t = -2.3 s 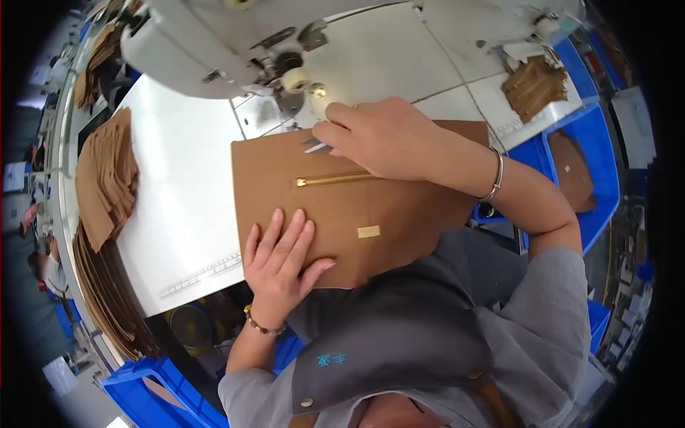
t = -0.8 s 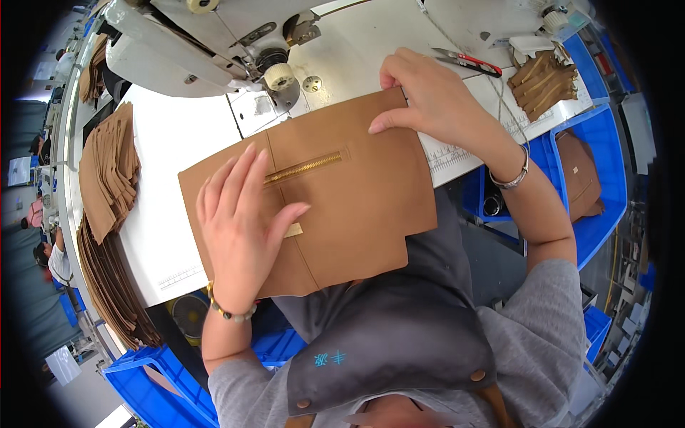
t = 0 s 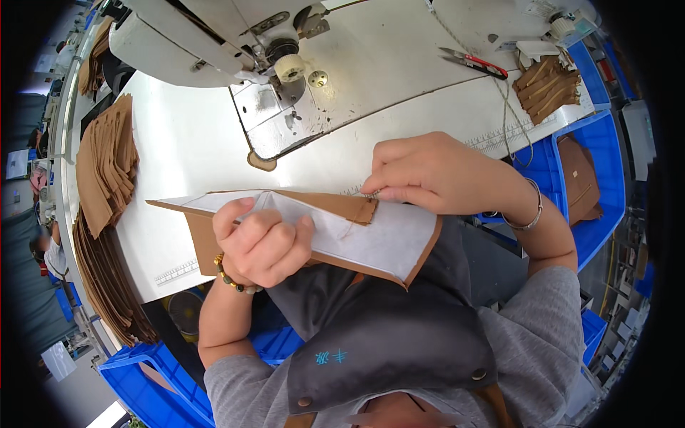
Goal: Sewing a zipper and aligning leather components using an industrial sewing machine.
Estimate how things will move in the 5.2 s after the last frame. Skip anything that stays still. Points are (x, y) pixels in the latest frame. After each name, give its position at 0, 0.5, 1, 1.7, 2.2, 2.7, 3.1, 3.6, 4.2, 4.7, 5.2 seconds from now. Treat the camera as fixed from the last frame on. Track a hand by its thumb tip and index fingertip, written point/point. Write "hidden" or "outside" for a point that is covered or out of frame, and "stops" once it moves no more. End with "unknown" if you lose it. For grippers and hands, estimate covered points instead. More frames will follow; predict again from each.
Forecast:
brown leather panel with sewn gold zipper: (316, 233) (316, 234) (314, 231) (302, 195) (417, 119) (578, 183) stops
brown zipper with gold teeth: hidden hidden hidden hidden hidden hidden hidden hidden (588, 116) (360, 196) (365, 196)
left hand: (295, 229)/(303, 228) (292, 225)/(300, 223) (296, 228)/(305, 214) (264, 157)/(243, 125) (165, 214)/(143, 204) (175, 184)/(161, 173) (185, 180)/(179, 171) (189, 184)/(188, 175) (202, 183)/(201, 174) (115, 157)/(117, 157) (103, 185)/(97, 179)
right hand: (385, 199)/(377, 194) (373, 184)/(370, 199) (373, 172)/(366, 185) (354, 97)/(361, 93) (554, 155)/(553, 149) (594, 204)/(596, 218) (563, 85)/(558, 71) (559, 75)/(549, 63) (588, 91)/(593, 74) (369, 183)/(356, 174) (374, 181)/(358, 169)

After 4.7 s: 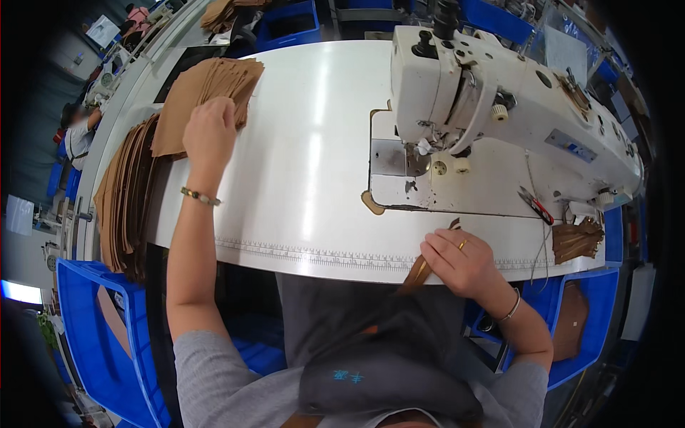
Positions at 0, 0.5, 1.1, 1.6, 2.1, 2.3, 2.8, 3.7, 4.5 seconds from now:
brown zipper with gold teeth: (423, 264) (426, 266) (428, 262) (426, 261) (432, 253) (430, 228) (433, 232) (427, 241) (434, 239)
brown rectangular fabric lining piece: (193, 107) (192, 103) (201, 95) (371, 260) (391, 242) (391, 241) (390, 242) (391, 241) (406, 234)
left hand: (228, 105)/(228, 106) (188, 116)/(183, 107) (185, 98)/(192, 89) (360, 267)/(374, 248) (356, 209)/(358, 187) (388, 163)/(385, 155) (408, 162)/(400, 159) (382, 175)/(400, 158) (383, 197)/(375, 191)
right hand: (433, 258)/(429, 247) (436, 259)/(432, 244) (437, 253)/(434, 237) (433, 240)/(412, 219) (437, 226)/(423, 217) (442, 204)/(415, 200) (437, 213)/(416, 210) (430, 217)/(413, 205) (426, 208)/(408, 191)

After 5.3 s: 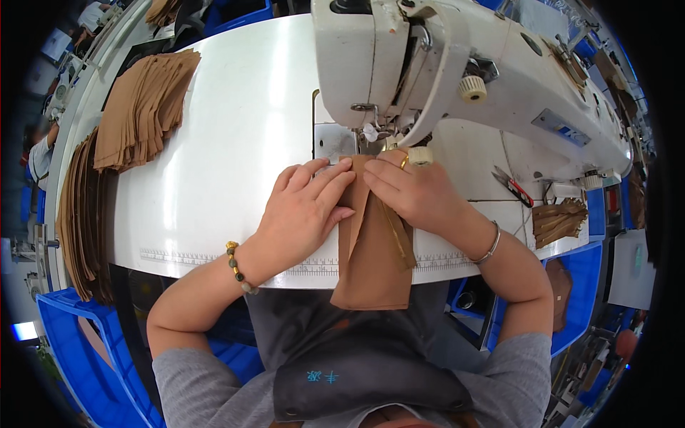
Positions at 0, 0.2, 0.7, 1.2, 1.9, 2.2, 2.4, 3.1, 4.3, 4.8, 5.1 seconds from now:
brown zipper with gold teeth: (394, 221) (397, 223) (399, 206) (397, 248) (390, 277) (385, 216) (377, 207) (371, 222) stops
brown rectangular fabric lining piece: (374, 233) (376, 234) (378, 216) (378, 218) (381, 214) (387, 218) (386, 217) (386, 219) stops
left hand: (344, 214)/(350, 170) (347, 213)/(353, 167) (350, 187)/(353, 147) (340, 301)/(358, 281) (357, 200)/(361, 167) (361, 220)/(359, 172) (355, 223)/(357, 178) (346, 224)/(355, 171) (343, 222)/(353, 169) (348, 231)/(354, 177) (347, 222)/(351, 168)
right hand: (383, 190)/(378, 180) (388, 188)/(382, 178) (387, 164)/(375, 153) (385, 213)/(362, 196) (386, 296)/(366, 275) (401, 212)/(391, 194) (384, 198)/(373, 185) (378, 205)/(368, 184) (376, 200)/(367, 176) (380, 216)/(369, 184) (377, 218)/(368, 177)

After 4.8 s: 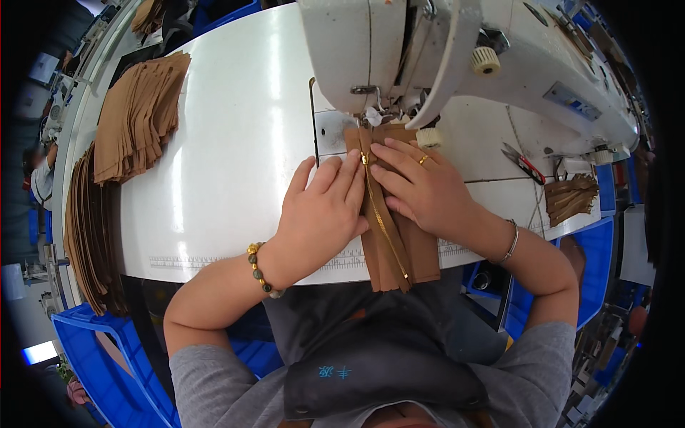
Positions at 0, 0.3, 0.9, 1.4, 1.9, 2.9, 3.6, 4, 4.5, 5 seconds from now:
brown zipper with gold teeth: (378, 214) (376, 210) (376, 209) (383, 203) (376, 203) (379, 202) (379, 199) (383, 201) (389, 198) (378, 193)
brown rectangular fabric lining piece: (395, 208) (396, 209) (398, 209) (402, 203) (403, 196) (405, 198) (404, 202) (406, 200) (412, 201) (405, 197)
left hand: (357, 221)/(359, 165) (356, 212)/(355, 156) (357, 207)/(358, 154) (357, 199)/(367, 143) (364, 204)/(376, 166) (366, 242)/(380, 204) (346, 311)/(341, 268) (84, 230)/(74, 225) (80, 236)/(81, 245) (75, 246)/(77, 245)
right hand: (389, 203)/(375, 171) (386, 205)/(373, 164) (388, 208)/(373, 161) (393, 200)/(382, 152) (393, 277)/(389, 254) (394, 293)/(391, 275) (383, 227)/(374, 157) (385, 223)/(376, 154) (388, 218)/(380, 150) (379, 216)/(374, 149)

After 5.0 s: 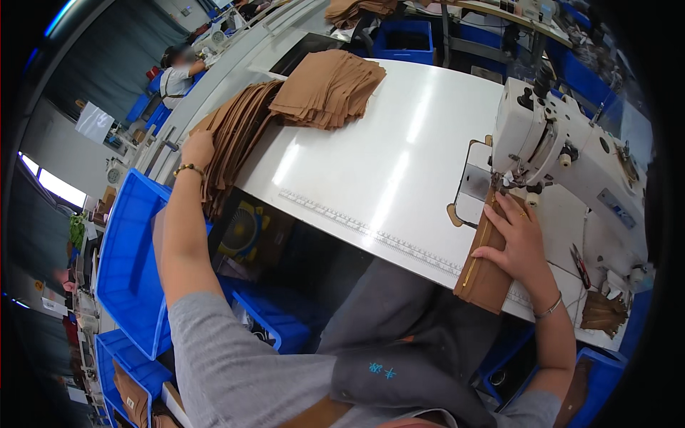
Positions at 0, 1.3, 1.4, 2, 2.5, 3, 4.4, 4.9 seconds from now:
brown zipper with gold teeth: (479, 241) (465, 270) (465, 271) (467, 268) (467, 256) (476, 246) stops
brown rectangular fabric lining piece: (496, 253) (506, 288) (505, 289) (505, 287) (503, 284) (506, 285) (505, 285) (509, 276)
brown leather panel with zipper slot: (209, 134) (449, 263) (449, 264) (449, 262) (449, 246) (456, 240) stops
left hand: (205, 138)/(205, 139) (468, 241)/(488, 205) (468, 238)/(489, 202) (471, 225)/(488, 200) (480, 191)/(485, 177) (475, 211)/(484, 196) (466, 217)/(489, 202) (470, 218)/(488, 203)
right hand: (473, 258)/(491, 209) (473, 252)/(488, 212) (473, 254)/(488, 215) (473, 258)/(490, 215) (486, 251)/(489, 215) (486, 253)/(487, 216) (493, 251)/(494, 224) (485, 239)/(497, 216)

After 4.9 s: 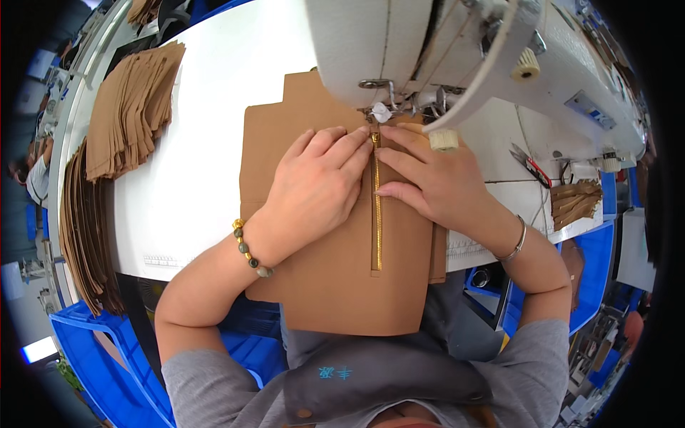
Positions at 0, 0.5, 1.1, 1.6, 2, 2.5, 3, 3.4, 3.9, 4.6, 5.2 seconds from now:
brown rectangular fabric lining piece: (439, 255) (440, 254) (440, 256) (444, 253) (445, 253) (446, 252) (447, 241) (447, 241) (443, 248) (446, 250) (447, 245)
left hand: (351, 174)/(367, 143) (350, 172)/(361, 137) (362, 184)/(361, 140) (369, 180)/(363, 137) (369, 179)/(364, 134) (365, 179)/(363, 136) (369, 176)/(364, 133) (368, 177)/(364, 134) (365, 187)/(377, 161) (365, 193)/(363, 148) (363, 193)/(362, 141)
right hand: (384, 190)/(387, 154) (376, 197)/(379, 158) (375, 200)/(382, 161) (381, 195)/(383, 153) (380, 195)/(384, 154) (378, 197)/(381, 154) (397, 166)/(401, 134) (455, 95)/(449, 97) (386, 165)/(378, 145) (381, 193)/(381, 158) (380, 192)/(379, 149)

